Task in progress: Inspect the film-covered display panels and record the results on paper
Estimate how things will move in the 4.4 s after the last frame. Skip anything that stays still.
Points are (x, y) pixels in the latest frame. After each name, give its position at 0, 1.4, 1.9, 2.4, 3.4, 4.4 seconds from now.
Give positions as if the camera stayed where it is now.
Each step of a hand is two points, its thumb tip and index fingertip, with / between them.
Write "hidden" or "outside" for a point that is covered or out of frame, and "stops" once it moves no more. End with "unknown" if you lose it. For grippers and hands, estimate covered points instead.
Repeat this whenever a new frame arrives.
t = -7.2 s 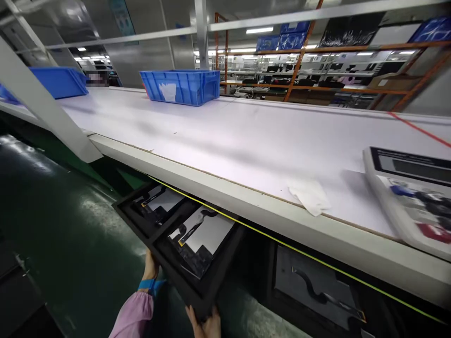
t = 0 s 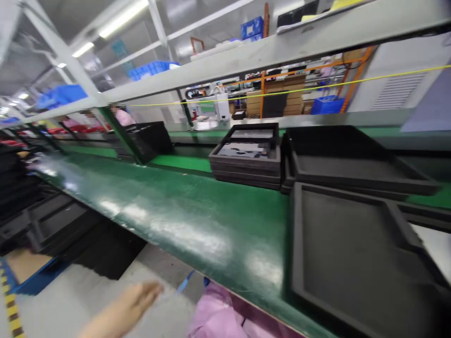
yellow paper sheet: hidden (329, 15) (329, 15) outside (326, 217) (324, 215)
pen with blue cap: hidden (334, 24) outside outside (378, 203) (367, 213)

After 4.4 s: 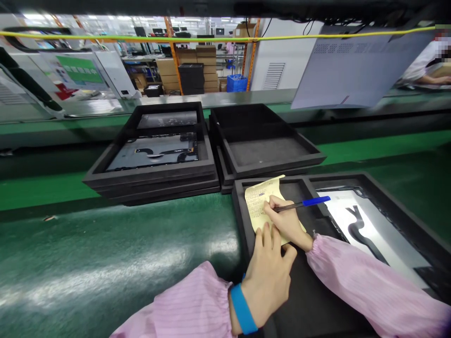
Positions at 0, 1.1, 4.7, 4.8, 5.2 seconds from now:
yellow paper sheet: (265, 208) (265, 209) outside stops
pen with blue cap: (302, 204) (318, 213) hidden hidden hidden
film-covered display panel: (373, 235) (373, 235) (373, 235) (373, 235) (381, 253)
left hand: (290, 268)/(285, 248) (289, 267)/(285, 249) (260, 268)/(257, 243) (259, 266)/(259, 242) (259, 269)/(264, 249)
right hand: (265, 202)/(278, 213) (280, 188)/(276, 193) (386, 209)/(367, 201) (371, 206)/(353, 198) (312, 191)/(312, 186)

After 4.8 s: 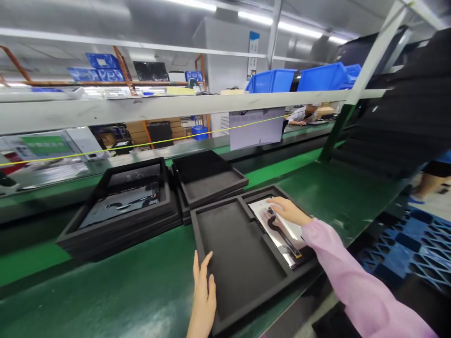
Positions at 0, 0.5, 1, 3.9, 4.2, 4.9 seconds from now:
film-covered display panel: (281, 229) (283, 235) (292, 214) (183, 259) (177, 255) (219, 231)
left hand: (205, 267)/(206, 251) (206, 270)/(211, 256) (215, 257)/(217, 248) (130, 245)/(125, 223) unknown
right hand: (271, 206)/(265, 203) (244, 205)/(245, 202) (256, 159)/(271, 172) (184, 196)/(198, 208) (182, 192)/(197, 205) (224, 186)/(232, 198)

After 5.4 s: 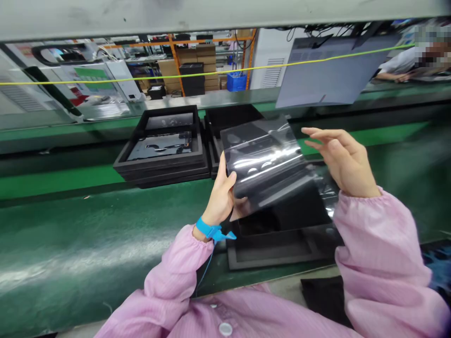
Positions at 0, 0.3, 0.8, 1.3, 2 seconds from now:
black two-compartment foam tray: (289, 246) (289, 246) (276, 222) (155, 244) (149, 246)
film-covered display panel: (273, 177) (265, 214) (246, 225) (121, 248) (107, 249)
film-covered display panel: (326, 195) (326, 195) (303, 215) (184, 237) (156, 247)
left hand: (238, 173)/(225, 154) (246, 201)/(234, 185) (213, 245)/(202, 216) (91, 257)/(90, 239) (68, 259)/(70, 245)
right hand: (323, 142)/(311, 141) (323, 164)/(318, 166) (328, 182)/(333, 179) (226, 196)/(225, 192) (187, 200)/(194, 199)

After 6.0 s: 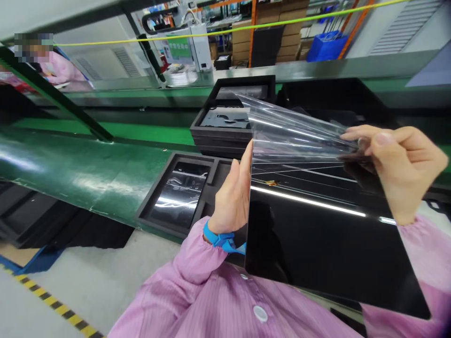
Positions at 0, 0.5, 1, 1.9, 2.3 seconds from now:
film-covered display panel: (326, 216) (318, 205) (324, 208) (328, 210) (312, 204)
left hand: (233, 158)/(264, 143) (231, 159)/(261, 142) (237, 158)/(263, 148) (247, 164)/(264, 149) (276, 205)/(260, 150)
right hand: (370, 139)/(370, 155) (362, 146)/(366, 161) (365, 149)/(374, 161) (359, 147)/(371, 162) (387, 134)/(364, 123)

